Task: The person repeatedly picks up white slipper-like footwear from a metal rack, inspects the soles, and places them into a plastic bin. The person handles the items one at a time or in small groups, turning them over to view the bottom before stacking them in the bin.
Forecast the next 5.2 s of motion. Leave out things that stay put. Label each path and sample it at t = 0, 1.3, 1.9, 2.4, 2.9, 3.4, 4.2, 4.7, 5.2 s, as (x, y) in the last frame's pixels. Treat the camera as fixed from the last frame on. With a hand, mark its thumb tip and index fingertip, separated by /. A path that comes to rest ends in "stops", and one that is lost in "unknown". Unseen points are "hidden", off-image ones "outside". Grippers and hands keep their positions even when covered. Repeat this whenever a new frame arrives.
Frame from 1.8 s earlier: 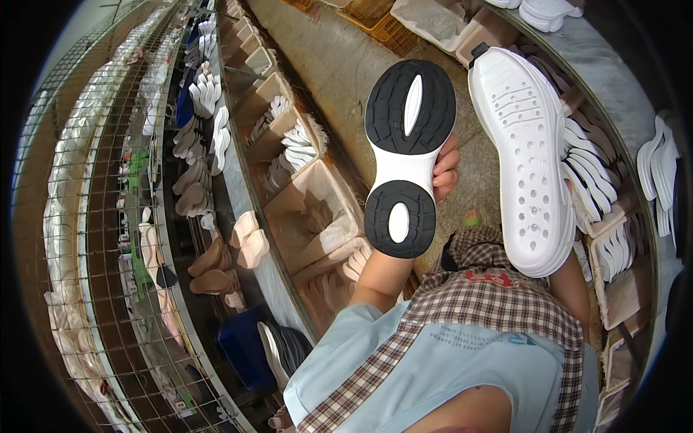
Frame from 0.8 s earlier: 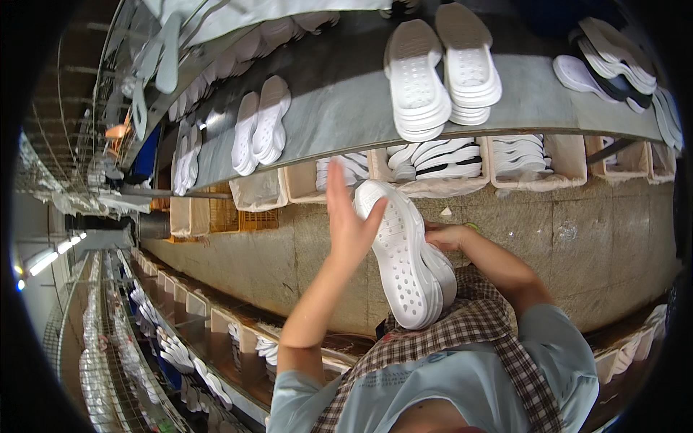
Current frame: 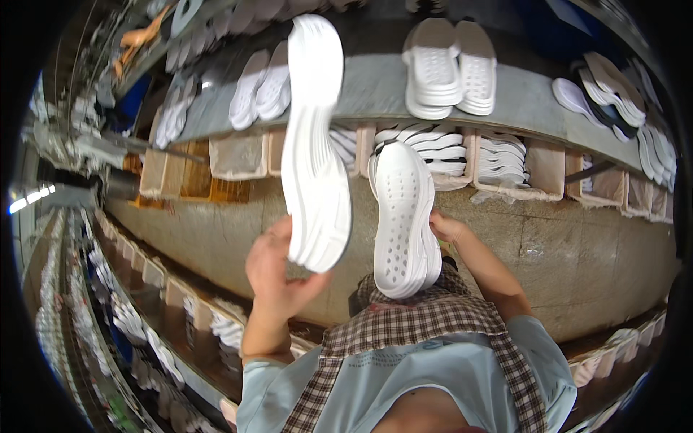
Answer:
stack of white soles with black oval treads: (404, 220) (424, 82) (427, 77) hidden hidden hidden hidden hidden hidden
small bunch of white soles: (316, 146) (422, 93) (422, 94) hidden hidden hidden hidden hidden hidden
stack of white soles with black oval treads: hidden hidden hidden outside outside (440, 0) (348, 73) (323, 112) (238, 165)
left hand: (340, 251)/(316, 222) (456, 118)/(444, 108) (435, 181)/(430, 172) (370, 246)/(365, 237) (331, 257)/(325, 247) (339, 232)/(332, 222) (315, 157)/(304, 129) (312, 114)/(306, 94) (205, 171)/(220, 160)
right hand: (418, 216)/(412, 203) (443, 64)/(439, 56) (438, 81)/(441, 78) (384, 214)/(376, 209) outside outside (374, 107)/(380, 104) (362, 120)/(347, 121) (248, 142)/(247, 152)

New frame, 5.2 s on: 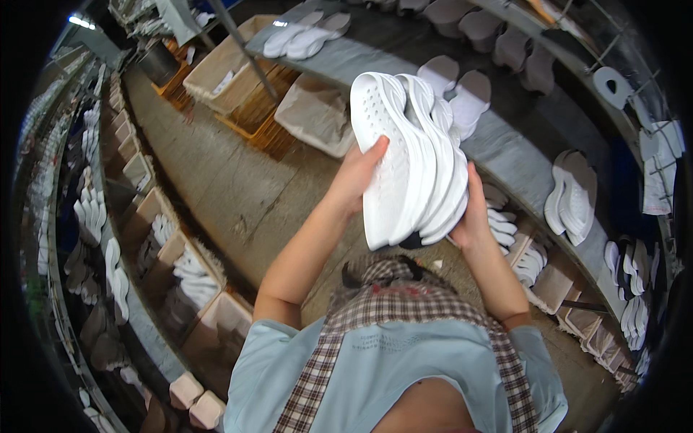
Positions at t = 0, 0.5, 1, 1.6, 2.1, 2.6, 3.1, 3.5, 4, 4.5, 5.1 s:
stack of white soles with black oval treads: (409, 160) (358, 216) (347, 192) (337, 175) (329, 167) (344, 194) (330, 204) (328, 207) (312, 213) (315, 213) (322, 215)
left hand: (386, 142)/(395, 140) (340, 191)/(365, 190) (315, 192)/(334, 187) (317, 193)/(331, 172) (318, 197)/(321, 178) (309, 201)/(326, 183) (295, 201)/(316, 182) (277, 222)/(309, 198) (267, 218)/(303, 188) (263, 216)/(297, 182) (279, 206)/(302, 183)
right hand: (471, 164)/(435, 159) (391, 186)/(369, 215) (383, 200)/(377, 196) (370, 218)/(381, 180) (372, 225)/(384, 171) (400, 182)/(382, 175) (391, 208)/(371, 180) (425, 178)/(389, 173) (394, 207)/(355, 195) (402, 205)/(371, 192) (397, 218)/(367, 202)

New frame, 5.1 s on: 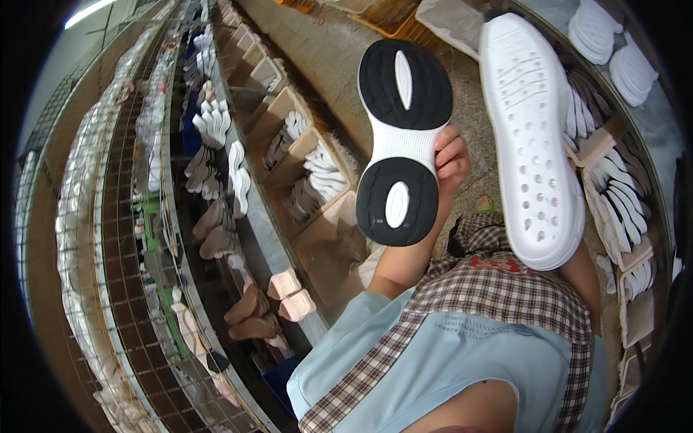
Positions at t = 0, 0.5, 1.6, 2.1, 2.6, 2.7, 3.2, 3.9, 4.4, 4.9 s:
stack of white soles with black oval treads: (468, 143) (480, 142) (568, 185) (571, 192) (572, 195) (565, 191) (605, 199) (613, 191) stops
white perforated sole: hidden hidden hidden hidden (661, 270) (616, 250) (600, 238) (609, 209) (609, 209) hidden
left hand: (417, 128)/(448, 105) (427, 125)/(465, 103) (562, 142)/(569, 143) (571, 154)/(589, 175) (567, 152)/(591, 179) (565, 155)/(585, 181) (610, 187)/(622, 158) (627, 182)/(632, 167) (628, 185)/(637, 169) (473, 161)/(474, 150)
right hand: (549, 172)/(521, 140) (567, 180)/(546, 145) (597, 217)/(599, 192) unknown

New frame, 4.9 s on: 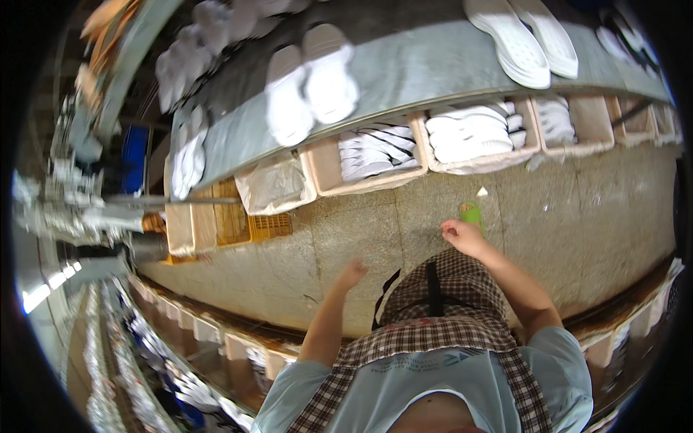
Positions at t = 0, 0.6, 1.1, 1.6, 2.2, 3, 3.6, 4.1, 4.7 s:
stack of white soles with black patterned treads: (249, 10) (249, 10) (249, 10) outside (183, 181) (165, 298) (201, 304) (166, 315) (166, 301)
left hand: (368, 271)/(362, 263) (366, 322)/(364, 320) (351, 292)/(347, 290) (362, 308)/(360, 308) (235, 228)/(231, 214) (208, 263)/(218, 243) (239, 279)/(251, 263) (207, 301)/(212, 281) (217, 289)/(210, 279)
right hand: (444, 234)/(443, 227) (326, 85)/(321, 81) (283, 16)/(289, 16) outside/(289, 0) (253, 139)/(262, 139) (201, 235)/(214, 226) (215, 254)/(234, 256) (199, 271)/(201, 253) (211, 267)/(193, 247)

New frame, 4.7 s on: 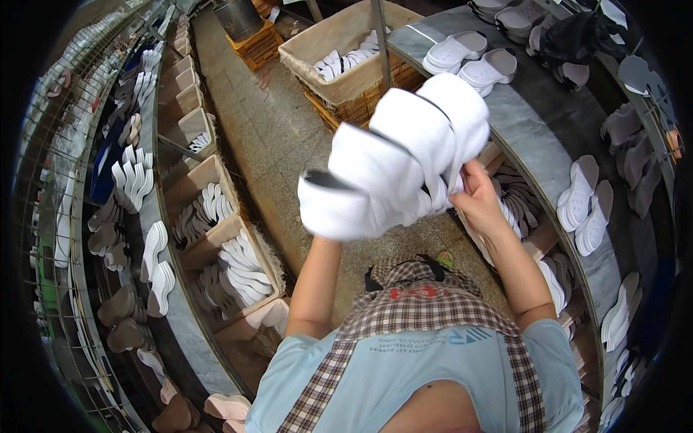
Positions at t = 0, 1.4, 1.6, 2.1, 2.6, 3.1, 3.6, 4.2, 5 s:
stack of white soles with black patterned treads: (398, 160) (367, 202) (369, 204) (374, 207) (349, 207) (391, 222) (497, 286) (525, 305) (485, 239)
small stack of white chunky soles: (577, 189) (577, 189) (577, 189) (577, 189) (577, 189) (577, 189) (577, 189) (550, 302) (474, 206)
left hand: (384, 187)/(364, 157) (325, 196)/(356, 184) (315, 205)/(350, 188) (327, 197)/(353, 188) (293, 214)/(339, 190) (373, 211)/(365, 185) (530, 243)/(549, 211) (496, 319)/(519, 306) (483, 216)/(484, 207)
right hand: (449, 194)/(450, 148) (430, 207)/(397, 195) (449, 198)/(408, 193) (429, 213)/(395, 204) (441, 209)/(396, 207) (423, 246)/(404, 219) (491, 291)/(486, 279) (516, 306)/(512, 289) (499, 268)/(494, 268)

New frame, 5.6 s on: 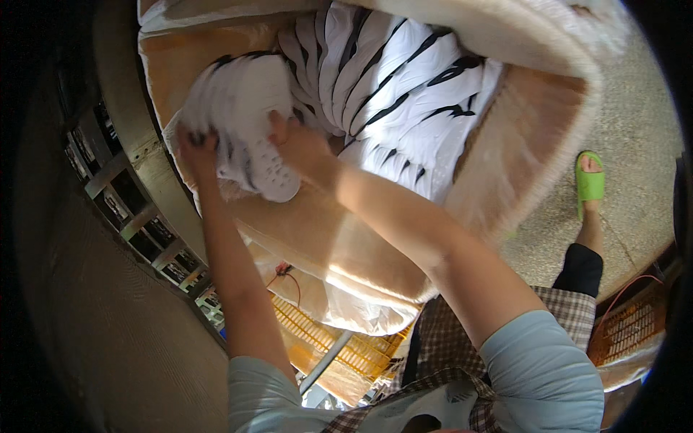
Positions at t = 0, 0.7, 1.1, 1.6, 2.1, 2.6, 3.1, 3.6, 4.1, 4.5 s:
stack of white soles with black patterned treads: (240, 121) (292, 109) (287, 114) hidden hidden hidden hidden hidden hidden hidden
small stack of white chunky soles: (265, 124) (322, 117) hidden hidden hidden hidden hidden hidden hidden hidden
left hand: (219, 128)/(195, 120) (281, 107)/(262, 106) (421, 203)/(382, 187) unknown
right hand: (286, 144)/(287, 123) (289, 214)/(291, 208) (512, 342)/(513, 326) unknown

